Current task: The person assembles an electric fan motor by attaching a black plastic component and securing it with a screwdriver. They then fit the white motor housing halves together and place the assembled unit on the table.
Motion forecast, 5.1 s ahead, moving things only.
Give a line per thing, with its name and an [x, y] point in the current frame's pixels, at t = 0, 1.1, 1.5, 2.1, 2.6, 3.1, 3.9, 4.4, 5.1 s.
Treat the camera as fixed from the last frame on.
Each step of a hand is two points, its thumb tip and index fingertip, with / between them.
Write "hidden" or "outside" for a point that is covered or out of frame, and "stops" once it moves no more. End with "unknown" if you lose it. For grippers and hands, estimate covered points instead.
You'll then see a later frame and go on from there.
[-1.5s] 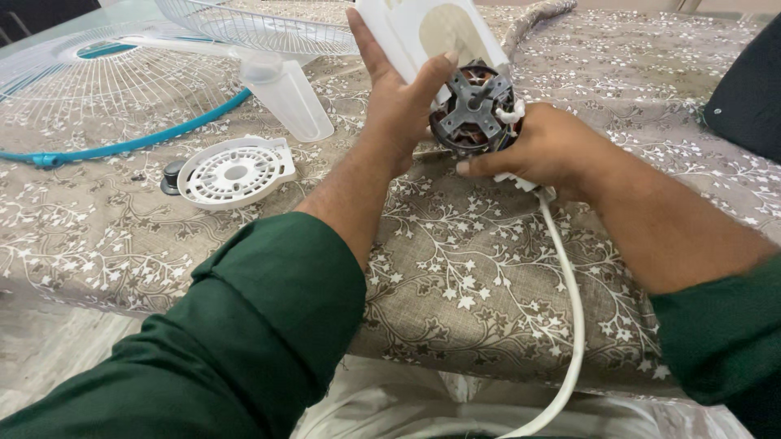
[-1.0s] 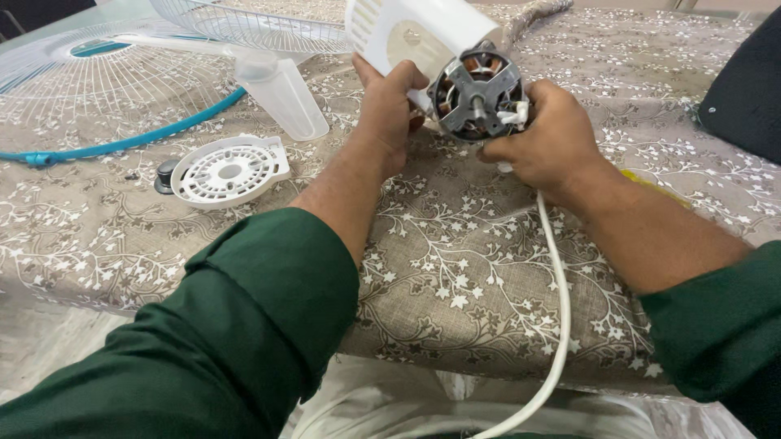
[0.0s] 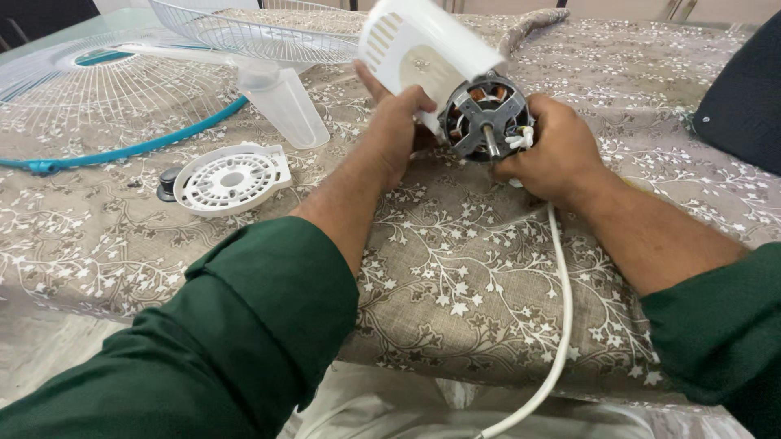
white plastic motor housing: [425, 54] [407, 53] [453, 71] [412, 84] [419, 79] [384, 63] [458, 65] [470, 77] [487, 81]
fan motor with bracket and cord: [486, 117] [482, 127] [501, 123] [494, 123] [479, 131] [475, 130] [559, 66] [547, 78] [508, 121]
left hand: [428, 102]/[343, 76] [379, 48]/[332, 69] [413, 55]/[374, 79] [382, 74]/[359, 92] [376, 66]/[388, 77] [332, 67]/[364, 55] [420, 78]/[386, 52] [429, 84]/[400, 76] [446, 85]/[419, 87]
right hand: [493, 173]/[512, 130] [493, 178]/[511, 134] [504, 169]/[538, 131] [502, 170]/[537, 114] [495, 156]/[512, 108] [482, 166]/[494, 122] [558, 90]/[515, 96] [539, 100]/[505, 111] [586, 69]/[497, 83]

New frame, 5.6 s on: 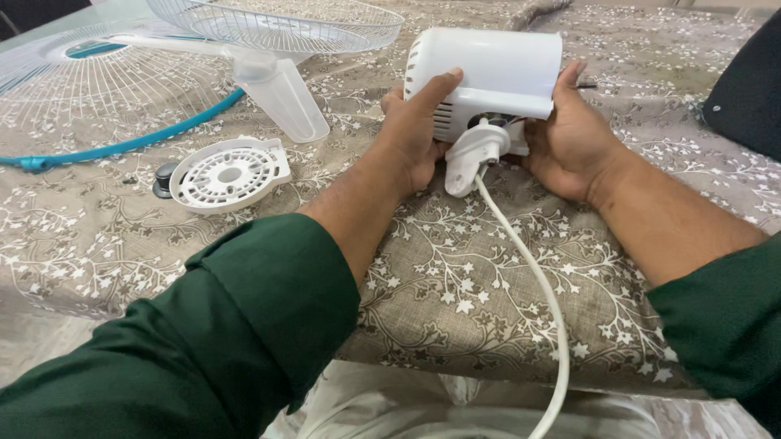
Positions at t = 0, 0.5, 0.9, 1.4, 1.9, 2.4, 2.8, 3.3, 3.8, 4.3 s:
white plastic motor housing: [486, 76] [526, 46] [537, 50] [521, 77] [502, 75] [467, 66] [445, 51] [473, 48] [475, 53] [465, 87]
fan motor with bracket and cord: [498, 124] [560, 101] [573, 119] [542, 131] [532, 129] [508, 94] [497, 77] [522, 86] [523, 114] [520, 126]
left hand: [457, 77]/[421, 85] [513, 114]/[459, 32] [531, 123]/[467, 5] [489, 62]/[438, 64] [478, 79]/[427, 69] [442, 58]/[407, 88] [439, 62]/[375, 80] [452, 47]/[391, 48] [512, 87]/[418, 47] [424, 42]/[439, 75]
right hand: [577, 50]/[487, 71] [617, 54]/[532, 65] [618, 51]/[551, 58] [610, 45]/[549, 48] [577, 46]/[530, 61] [558, 52]/[520, 91] [521, 88]/[502, 120] [539, 84]/[521, 114] [538, 95]/[516, 114] [528, 108]/[514, 125]

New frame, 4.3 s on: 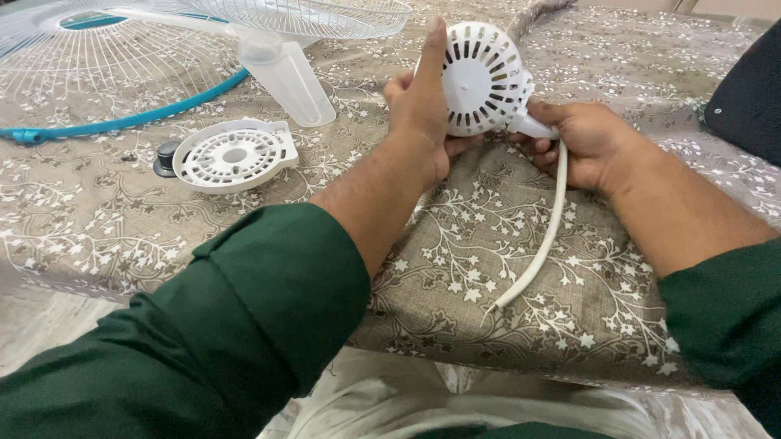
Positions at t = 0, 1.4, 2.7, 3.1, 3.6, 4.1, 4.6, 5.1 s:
white plastic motor housing: [476, 78] [494, 88] [472, 101] [476, 96] [481, 97] stops
fan motor with bracket and cord: [527, 119] [561, 122] hidden hidden hidden hidden hidden hidden
left hand: [438, 29]/[449, 65] [468, 97]/[462, 112] [450, 71]/[424, 73] [461, 86]/[436, 91] [418, 96]/[411, 53] [438, 64]/[440, 43] [433, 87]/[429, 48] [435, 81]/[434, 41]
right hand: [535, 103]/[520, 119] [563, 65]/[527, 93] [489, 151]/[557, 78] [513, 143]/[538, 59] [496, 160]/[558, 48] [487, 157]/[543, 49] [486, 151]/[545, 51] [490, 150]/[548, 49]

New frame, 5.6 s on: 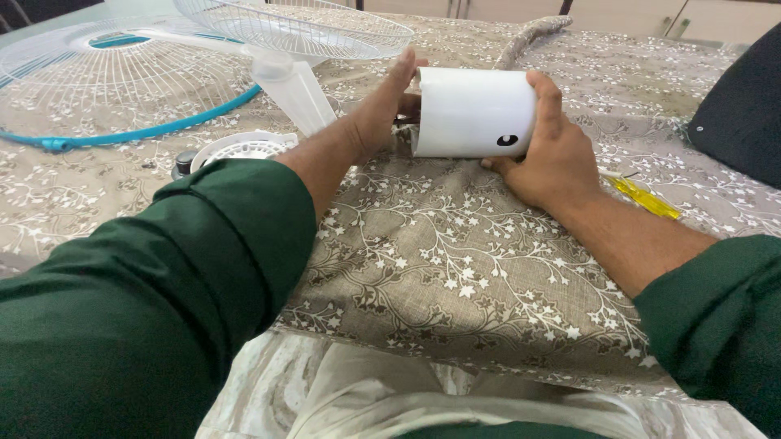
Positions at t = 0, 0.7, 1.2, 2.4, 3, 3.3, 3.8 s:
white plastic motor housing: [475, 113] [470, 121] [470, 118] [460, 126] stops
round white perforated motor cover: [244, 150] [244, 150] hidden [251, 164] [171, 110] [150, 113] [107, 136]
left hand: [413, 71]/[422, 61] [445, 129]/[410, 37] [437, 120]/[413, 38] [284, 180]/[253, 142] [167, 115]/[173, 128] [140, 108]/[124, 126] [241, 149]/[223, 121]
right hand: [483, 163]/[534, 72] [480, 171]/[527, 78] [479, 171]/[530, 75] [364, 228]/[365, 195] [343, 243]/[358, 221] stops

